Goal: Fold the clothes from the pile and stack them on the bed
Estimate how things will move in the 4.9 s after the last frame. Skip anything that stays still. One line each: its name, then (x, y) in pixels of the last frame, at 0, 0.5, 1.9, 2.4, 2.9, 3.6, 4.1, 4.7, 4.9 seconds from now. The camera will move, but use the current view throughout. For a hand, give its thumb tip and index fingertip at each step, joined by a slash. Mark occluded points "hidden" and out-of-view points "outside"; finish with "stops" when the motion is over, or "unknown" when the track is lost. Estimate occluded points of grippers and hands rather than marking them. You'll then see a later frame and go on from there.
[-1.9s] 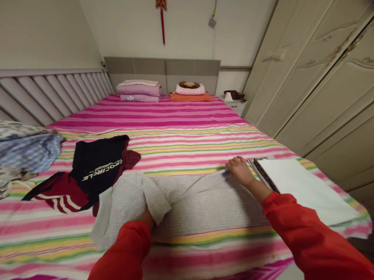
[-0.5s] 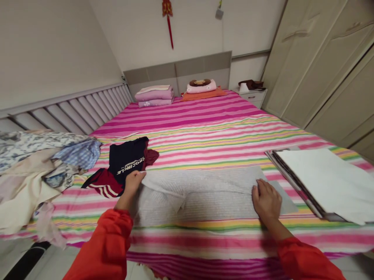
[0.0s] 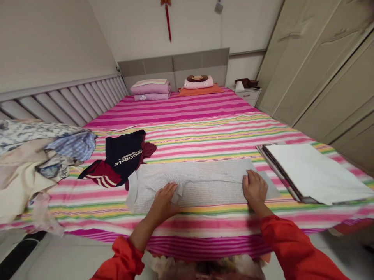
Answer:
left hand: (174, 202)/(177, 186) (160, 196)/(162, 190) (145, 166)/(142, 168) (176, 168)/(177, 166) (189, 174)/(189, 167) (188, 174)/(188, 167) (188, 175)/(188, 168) (150, 194)/(149, 186) (139, 199)/(136, 192)
right hand: (246, 176)/(246, 170) (246, 173)/(246, 170) (247, 153)/(246, 157) (214, 157)/(216, 151) (224, 164)/(225, 157) (213, 173)/(213, 165) (220, 174)/(221, 166) (222, 175)/(223, 168) (223, 175)/(223, 168)

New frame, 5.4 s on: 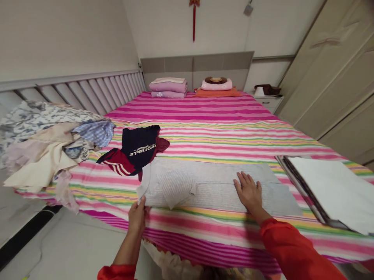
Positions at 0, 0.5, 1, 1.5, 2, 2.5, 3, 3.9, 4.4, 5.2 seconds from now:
light gray ribbed knit top: (212, 187) (211, 185) (205, 185) (208, 185) (208, 185) (205, 182) (213, 183) (215, 187) (203, 184) (204, 184)
left hand: (144, 195)/(143, 202) (158, 192)/(154, 191) (180, 177)/(175, 169) (199, 188)/(199, 180) (195, 183)/(202, 179) (202, 177)/(206, 172) (204, 183)/(206, 177) (161, 186)/(157, 190) (159, 184)/(156, 187) (194, 184)/(191, 173)
right hand: (236, 179)/(237, 173) (236, 179)/(237, 172) (235, 178)/(236, 171) (235, 187)/(233, 181) (225, 181)/(221, 177) (221, 183)/(215, 179) (236, 183)/(234, 179) (195, 173)/(190, 172) (195, 195)/(197, 175) (231, 179)/(231, 170)

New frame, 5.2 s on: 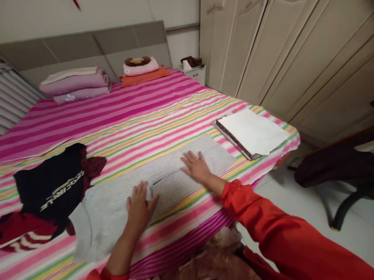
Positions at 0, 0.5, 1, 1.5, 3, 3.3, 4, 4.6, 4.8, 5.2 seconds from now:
light gray ribbed knit top: (161, 187) (160, 188) (164, 185) (173, 184) (159, 190) (158, 192) (143, 201) (141, 200) (143, 200) (136, 204)
left hand: (149, 194)/(143, 183) (155, 203)/(157, 193) (157, 180)/(152, 171) (148, 180)/(146, 172) (138, 191)/(134, 183) (139, 191)/(134, 182) (139, 191)/(135, 183) (139, 192)/(135, 183) (138, 192)/(135, 183) (168, 179)/(169, 168)
right hand: (183, 166)/(181, 157) (200, 156)/(198, 150) (199, 150)/(197, 144) (183, 158)/(183, 149) unknown

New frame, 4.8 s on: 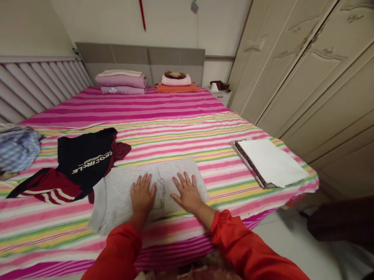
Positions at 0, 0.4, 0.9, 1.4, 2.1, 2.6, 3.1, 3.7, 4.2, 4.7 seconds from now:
light gray ribbed knit top: (155, 192) (150, 193) (147, 191) (145, 190) (159, 191) (161, 190) (185, 184) (162, 195) (157, 194) (156, 188)
left hand: (152, 184)/(151, 175) (183, 180)/(185, 171) (197, 176)/(198, 168) (193, 163)/(193, 158) (161, 185)/(160, 175) (179, 187)/(173, 177) (199, 178)/(195, 172) (132, 184)/(147, 184) (141, 188)/(142, 189) (184, 184)/(187, 177)
right hand: (171, 194)/(173, 178) (190, 186)/(189, 174) (193, 198)/(193, 183) (194, 198)/(194, 183) (202, 179)/(201, 176) (191, 172)/(188, 171) (211, 165)/(208, 161) (141, 202)/(144, 181) (160, 204)/(158, 187) (179, 199)/(180, 183)

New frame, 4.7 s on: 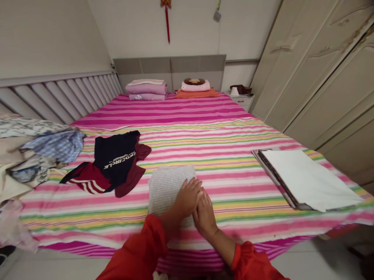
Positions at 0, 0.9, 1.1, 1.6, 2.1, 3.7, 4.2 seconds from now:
light gray ribbed knit top: (172, 191) (176, 198) (174, 197) (175, 200) (175, 198) hidden (309, 172)
left hand: (201, 190)/(203, 183) (181, 180)/(183, 171) (169, 178)/(170, 170) (163, 188)/(162, 179) (154, 202)/(154, 190) (178, 182)/(174, 175) (178, 182)/(175, 175)
right hand: (194, 204)/(195, 188) (182, 180)/(181, 172) (178, 180)/(178, 172) (184, 184)/(183, 176) (191, 190)/(197, 181) unknown

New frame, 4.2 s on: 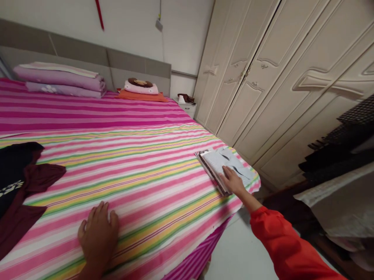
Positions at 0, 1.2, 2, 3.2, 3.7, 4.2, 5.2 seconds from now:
navy and red lettered shirt: (13, 175) (13, 175) (13, 175) outside hidden outside outside
left hand: (111, 212)/(108, 202) (110, 214)/(108, 204) (19, 242)/(14, 228) outside outside outside outside
right hand: (219, 173)/(221, 165) (204, 169)/(211, 160) (154, 211)/(159, 197) (149, 222)/(151, 208) unknown

